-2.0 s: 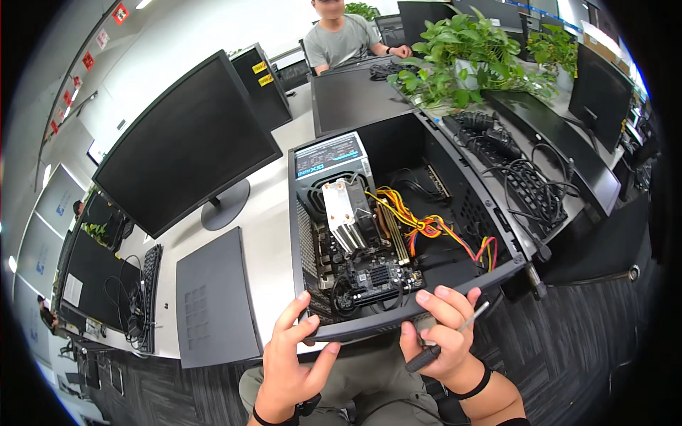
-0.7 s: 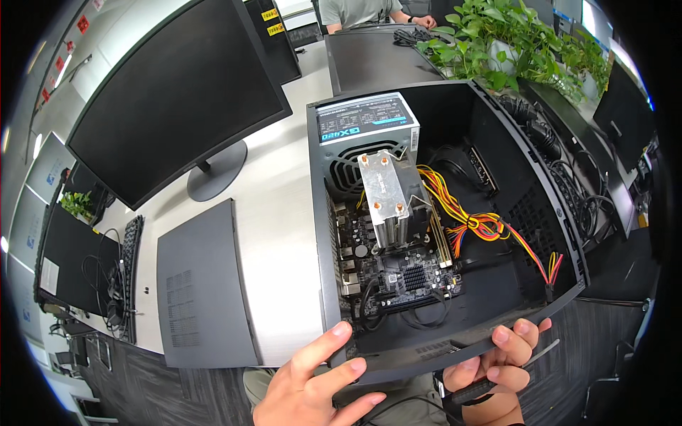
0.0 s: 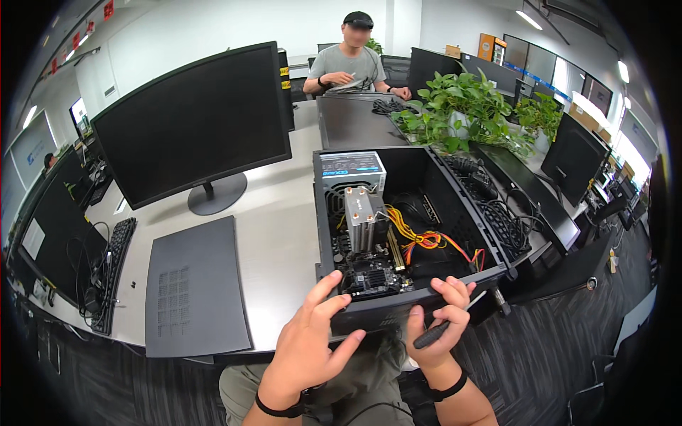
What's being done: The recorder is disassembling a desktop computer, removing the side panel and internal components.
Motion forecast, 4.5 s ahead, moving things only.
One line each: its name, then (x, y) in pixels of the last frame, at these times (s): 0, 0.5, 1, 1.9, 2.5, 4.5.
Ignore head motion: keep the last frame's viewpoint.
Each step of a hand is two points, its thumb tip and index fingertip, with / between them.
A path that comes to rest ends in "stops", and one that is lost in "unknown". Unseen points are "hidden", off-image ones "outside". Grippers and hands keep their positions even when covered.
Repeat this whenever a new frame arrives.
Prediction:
black-handled screwdriver: (450, 321) (444, 331) (446, 341) stops
left hand: (360, 335)/(343, 296) (354, 332)/(338, 301) (353, 336)/(337, 310) (358, 342)/(335, 316) stops
right hand: (418, 307)/(438, 313) (410, 314)/(432, 320) (414, 328)/(431, 335) (419, 337)/(436, 338) (414, 337)/(430, 339) (418, 340)/(425, 332)

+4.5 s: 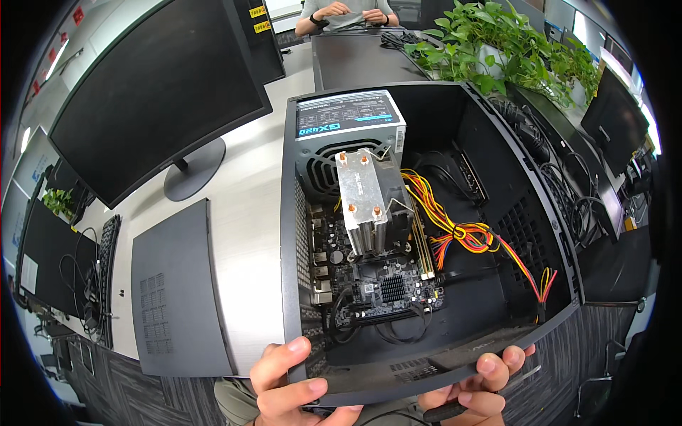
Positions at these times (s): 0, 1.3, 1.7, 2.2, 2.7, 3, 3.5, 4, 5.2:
open black computer case: (424, 236) (414, 234) (409, 244) (393, 236) (371, 239) (385, 239) (399, 238) (389, 239) (391, 239)
black-handled screwdriver: (477, 400) (490, 392) (508, 357) (430, 282) (419, 296) (422, 308) (417, 316) (417, 320) (416, 325)
left hand: (363, 390)/(319, 379) (358, 389)/(331, 376) (361, 375)/(341, 360) (361, 381)/(349, 359) (346, 391)/(339, 382) (342, 393)/(333, 383) (350, 392)/(346, 390) (343, 393)/(334, 385) (343, 388)/(336, 379)
right hand: (439, 385)/(450, 384) (459, 369)/(478, 381) (430, 390)/(482, 367) (389, 316)/(414, 307) (408, 326)/(417, 301) (423, 325)/(418, 303) (435, 329)/(410, 311) (431, 336)/(406, 309) (432, 332)/(406, 315)

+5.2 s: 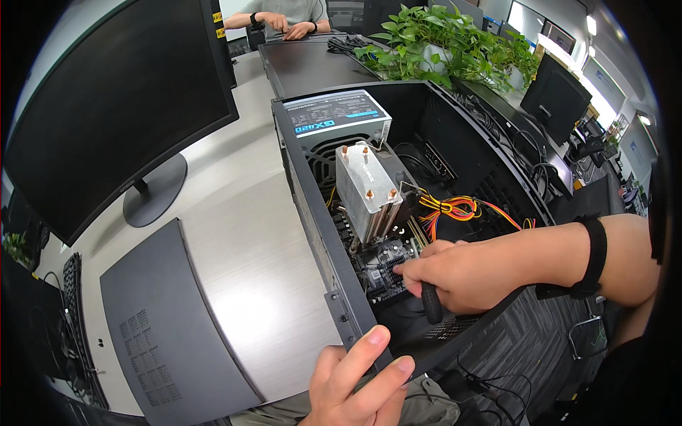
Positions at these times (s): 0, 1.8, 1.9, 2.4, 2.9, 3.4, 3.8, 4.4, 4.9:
open black computer case: (405, 218) (410, 226) (410, 227) (410, 230) (407, 233) (413, 229) (410, 230) stops
black-handled screwdriver: (429, 296) (558, 291) (557, 291) (559, 293) (558, 302) (555, 299) (553, 299) (552, 303) (563, 303)
left hand: (392, 372)/(401, 357) (384, 375)/(421, 377) (383, 372)/(423, 374) (383, 374)/(423, 373) (406, 383)/(409, 386) (406, 384)/(407, 382) (370, 379)/(404, 378) (394, 374)/(402, 378) (373, 384)/(361, 363)
right hand: (446, 298)/(417, 291) (546, 271)/(540, 270) (547, 271)/(541, 271) (547, 274)/(537, 275) (549, 271)/(537, 275) (548, 272)/(530, 275) (550, 272)/(529, 279) (551, 273)/(534, 280) (554, 274)/(541, 275)

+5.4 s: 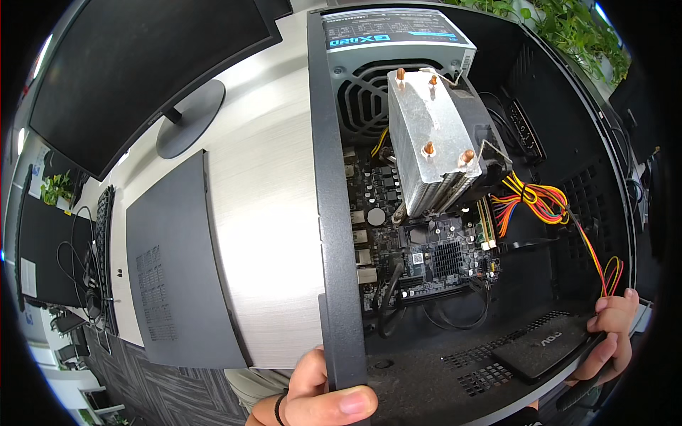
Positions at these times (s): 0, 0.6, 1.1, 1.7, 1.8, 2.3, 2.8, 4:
open black computer case: (474, 213) (474, 213) (479, 199) (477, 197) (472, 198) (477, 192) (495, 191) (517, 194)
black-handled screwdriver: (599, 375) (602, 376) (597, 373) (597, 372) (594, 372) (594, 370) (598, 360) (604, 332)
left hand: (365, 384)/(361, 356) (379, 397)/(368, 378) (387, 414)/outside (393, 406)/(393, 413) (387, 402)/(393, 412) (396, 419)/outside (375, 398)/(385, 416) (400, 386)/(381, 382)
right hand: (609, 338)/(595, 327) (612, 339)/(598, 324) (601, 341)/(590, 335) (599, 339)/(603, 326) (598, 338)/(601, 325) (600, 336)/(596, 331) (589, 338)/(591, 339) (558, 340)/(596, 316)

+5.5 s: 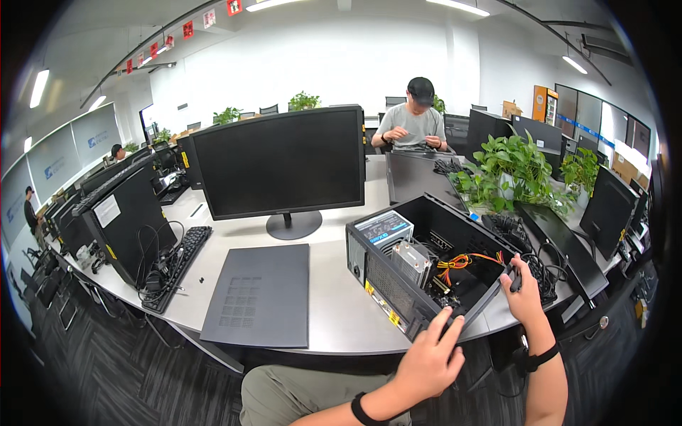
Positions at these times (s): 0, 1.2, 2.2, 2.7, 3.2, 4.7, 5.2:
open black computer case: (426, 264) (419, 268) (408, 269) stops
black-handled screwdriver: (516, 277) (497, 356) (453, 339) (445, 334) (449, 333) (451, 326) (450, 327)
left hand: (459, 348)/(462, 315) (388, 316)/(386, 294) (402, 336)/(401, 307) (399, 337)/(400, 309) (400, 337)/(400, 308) (399, 336)/(398, 308) (404, 338)/(401, 307)
right hand: (505, 279)/(515, 260) (494, 356)/(494, 339) (459, 344)/(460, 338) (458, 346)/(459, 332) (455, 353)/(464, 340) (453, 346)/(464, 336) (450, 346)/(459, 338)

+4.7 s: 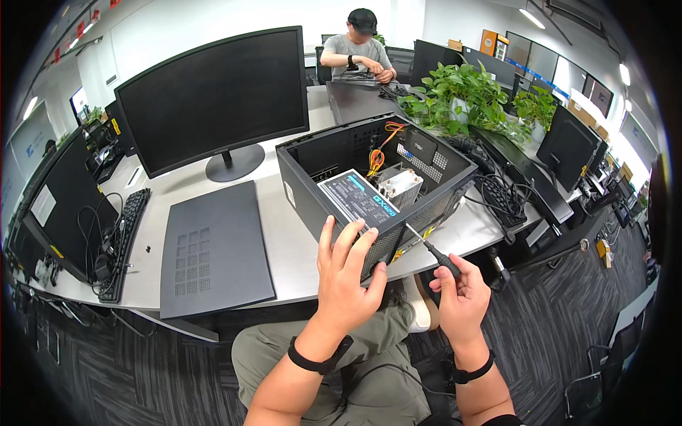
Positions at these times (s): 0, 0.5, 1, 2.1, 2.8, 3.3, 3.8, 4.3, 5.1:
open black computer case: (373, 192) (378, 189) (385, 187) (387, 189) (387, 189) (387, 189) (387, 189) (387, 189) (378, 183)
black-handled screwdriver: (433, 249) (433, 251) (464, 254) (399, 248) (459, 147) (356, 218) (385, 216) (332, 229) (340, 229)
left hand: (378, 267)/(374, 234) (385, 269)/(376, 232) (359, 232)/(355, 224) (399, 259)/(407, 250) (454, 152)/(483, 153) (363, 237)/(358, 241) (381, 224)/(375, 211) (328, 240)/(322, 239) (334, 238)/(329, 236)
right hand: (440, 271)/(449, 259) (438, 271)/(445, 262) (476, 273)/(481, 261) (402, 271)/(418, 267) (338, 420)/(316, 406) (403, 362)/(403, 352) (429, 320)/(428, 306) (381, 169)/(377, 165) (365, 205)/(361, 182)

